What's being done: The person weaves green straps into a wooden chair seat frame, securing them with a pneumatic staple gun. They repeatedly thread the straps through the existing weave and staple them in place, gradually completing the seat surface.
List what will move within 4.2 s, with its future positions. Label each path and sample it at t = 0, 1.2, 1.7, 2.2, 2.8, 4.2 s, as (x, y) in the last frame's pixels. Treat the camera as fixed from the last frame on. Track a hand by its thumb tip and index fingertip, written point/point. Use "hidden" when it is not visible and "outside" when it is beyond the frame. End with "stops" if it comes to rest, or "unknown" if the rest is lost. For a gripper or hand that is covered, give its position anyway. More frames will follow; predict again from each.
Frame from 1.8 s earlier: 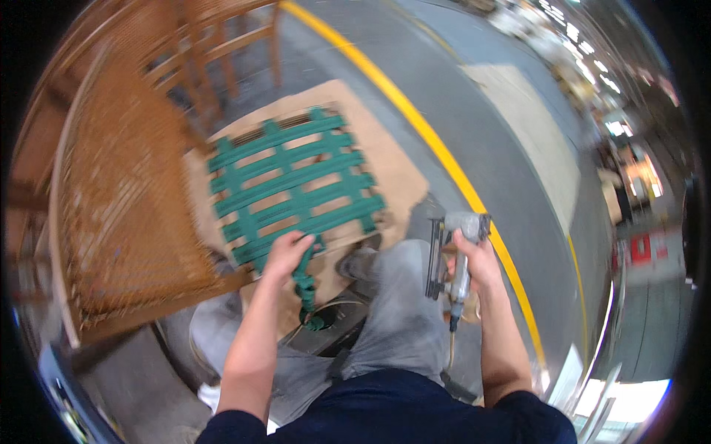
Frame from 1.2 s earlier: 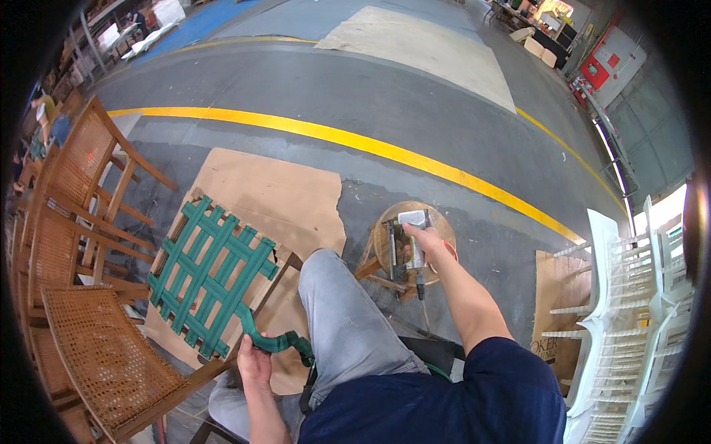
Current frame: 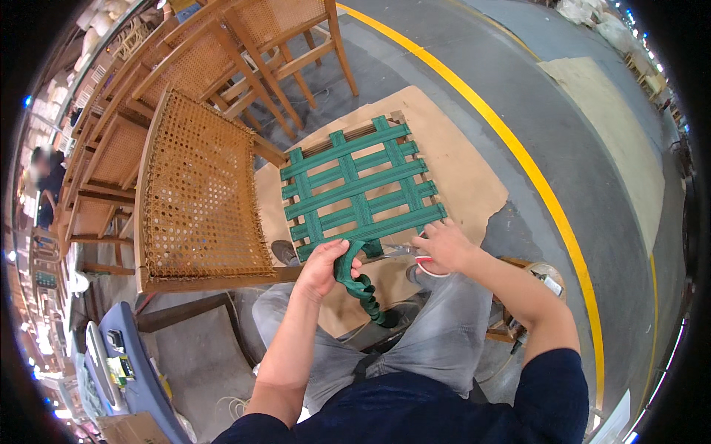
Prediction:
red-handled scissors: (420, 258) (547, 313) (541, 340) (541, 340) hidden hidden
long green webbing strap: (350, 275) (327, 276) (372, 225) (344, 246) (395, 236) (362, 258)
left hand: (345, 241)/(353, 245) (325, 269)/(334, 266) (357, 263)/(337, 234) (334, 260)/(349, 254) (366, 319)/(366, 308) (341, 241)/(339, 223)
right hand: (418, 270)/(417, 244) (543, 314)/(553, 306) (358, 220)/(354, 213) (458, 254)/(433, 265) (400, 178)/(393, 181) (347, 223)/(353, 225)

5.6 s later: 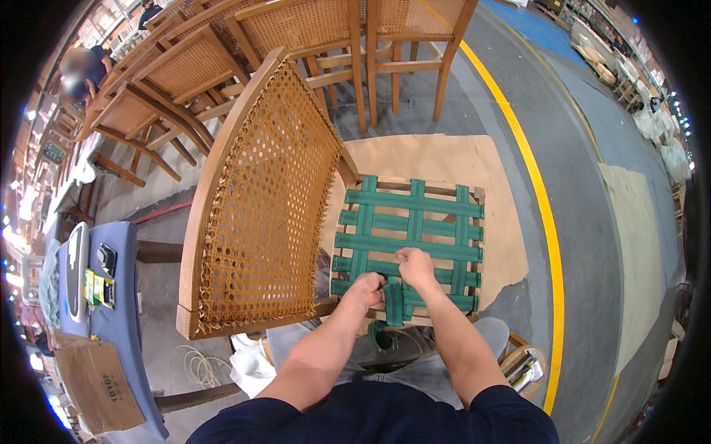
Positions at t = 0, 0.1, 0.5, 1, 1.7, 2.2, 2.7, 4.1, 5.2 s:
long green webbing strap: (392, 300) (391, 298) (376, 299) (387, 282) (383, 274) (390, 266) (394, 265) (393, 250) (366, 269)
left hand: (389, 277)/(391, 274) (386, 274)/(387, 269) (378, 278)/(381, 267) (384, 243)/(389, 234) (377, 227)/(380, 226) (385, 216)/(384, 212) (390, 211)/(390, 218) (386, 184)/(385, 180) (395, 202)/(390, 184)
right hand: (404, 253)/(403, 251) (401, 252)/(400, 254) (383, 258)/(387, 260) (396, 239)/(394, 239) (386, 216)/(386, 215) (396, 215)/(401, 212) (403, 213)/(404, 209) (400, 183)/(400, 183) (532, 396)/(532, 397)

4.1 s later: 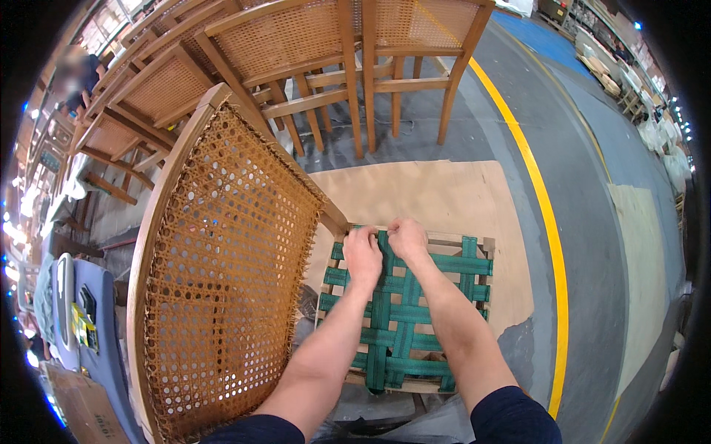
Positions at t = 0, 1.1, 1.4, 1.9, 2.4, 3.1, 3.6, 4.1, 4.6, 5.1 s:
silver pneumatic staple gun: (519, 427) (519, 427) (517, 436) (539, 422) (424, 251) (398, 246) (398, 246) (389, 250) (381, 250) (381, 253)
long green webbing strap: (381, 309) (347, 323) (372, 318) (377, 322) (383, 332) (383, 335) (391, 332) (393, 329) stops
left hand: (375, 234)/(373, 228) (386, 252)/(381, 230) (390, 249)/(386, 226) (388, 251)/(382, 228) (393, 251)/(388, 228) (384, 254)/(375, 234) (383, 292)/(376, 294) stops
right hand: (392, 230)/(391, 230) outside/(525, 443) (506, 433)/(510, 436) (540, 410)/(549, 404) (415, 234)/(420, 239) (388, 229)/(394, 234) (392, 226)/(396, 232) (388, 229)/(395, 236) stops

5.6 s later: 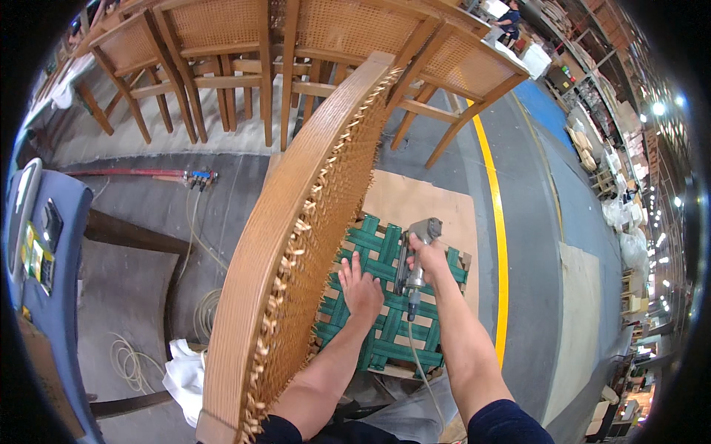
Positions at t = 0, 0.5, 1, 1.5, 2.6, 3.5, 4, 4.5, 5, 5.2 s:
silver pneumatic staple gun: (417, 250) (508, 408) (457, 429) (464, 434) (464, 434) (464, 434) (464, 434) (464, 434) (462, 442) outside
long green webbing strap: (375, 311) (346, 325) (349, 340) (355, 343) (349, 338) (329, 351) (316, 360) (327, 347) (333, 332) (331, 333)
left hand: (377, 279)/(370, 279) (328, 350)/(327, 353) (357, 341)/(340, 332) (358, 351)/(354, 354) (329, 359)/(334, 355) (325, 345)/(340, 345) (326, 341)/(337, 340) (333, 334)/(338, 336) (343, 321)/(343, 324) (338, 321)/(340, 326)
right hand: (409, 234)/(415, 238) (513, 393)/(507, 393) (473, 418)/(462, 418) (485, 408)/(491, 404) (339, 356)/(339, 359) (322, 338)/(325, 338) (336, 343)/(342, 337) (327, 346)/(336, 333) (472, 433)/(476, 435) outside

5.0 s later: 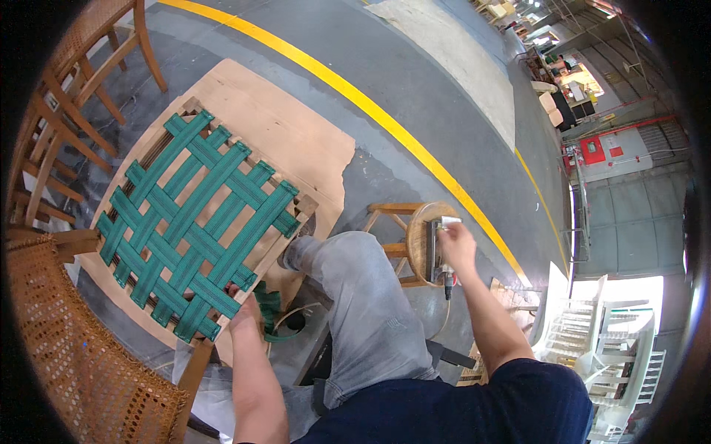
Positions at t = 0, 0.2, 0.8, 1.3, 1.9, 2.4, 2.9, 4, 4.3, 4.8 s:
silver pneumatic staple gun: (442, 244) (443, 247) (414, 254) (261, 317) (256, 326) (273, 332) (328, 324) (248, 331) (245, 340) (406, 263)
long green webbing strap: (222, 300) (221, 302) (232, 283) (235, 275) (239, 272) (231, 276) (249, 303) (222, 305) (223, 300) (237, 332)
left hand: (218, 280)/(219, 284) (215, 286)/(218, 289) (214, 281)/(219, 275) (222, 280)/(227, 273) (237, 286)/(243, 279) (232, 288)/(239, 282) (272, 315)/(268, 306) (201, 286)/(219, 290) (203, 285)/(222, 291) (213, 299)/(212, 300)
right hand: (439, 230)/(446, 225) (439, 248)/(452, 244) (397, 260)/(397, 235) (250, 321)/(253, 319) (246, 328)/(254, 327) (264, 327)/(268, 323) (307, 312)/(310, 308) (240, 319)/(246, 316) (237, 327)/(244, 321) (392, 236)/(394, 230)

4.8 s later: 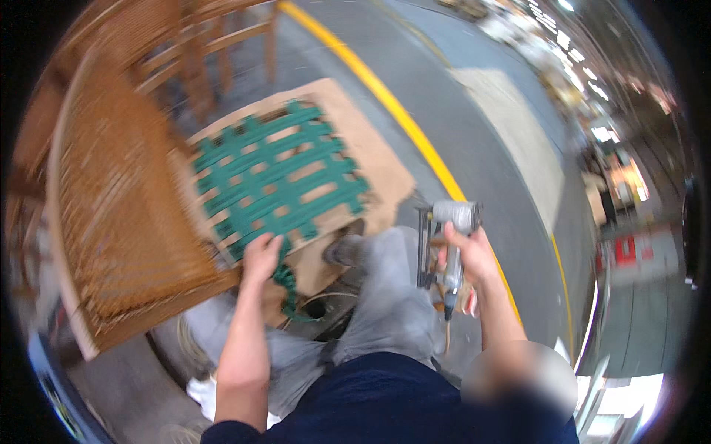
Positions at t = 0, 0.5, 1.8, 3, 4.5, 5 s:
silver pneumatic staple gun: (450, 236) (469, 275) (485, 248) stops
red-handled scissors: (471, 300) hidden (411, 252) (482, 258) (493, 256) (493, 256)
long green webbing strap: (283, 273) (301, 281) (280, 274) (281, 259) (348, 186) (338, 198)
left hand: (281, 235)/(277, 239) (286, 255)/(280, 253) (262, 237)/(272, 245) (285, 245)/(284, 245) (329, 255)/(292, 231) (333, 213)/(340, 213)
right hand: (444, 224)/(444, 227) (472, 261)/(462, 265) (401, 266)/(404, 234) (463, 255)/(474, 251) (362, 185)/(357, 179) (398, 204)/(378, 212)

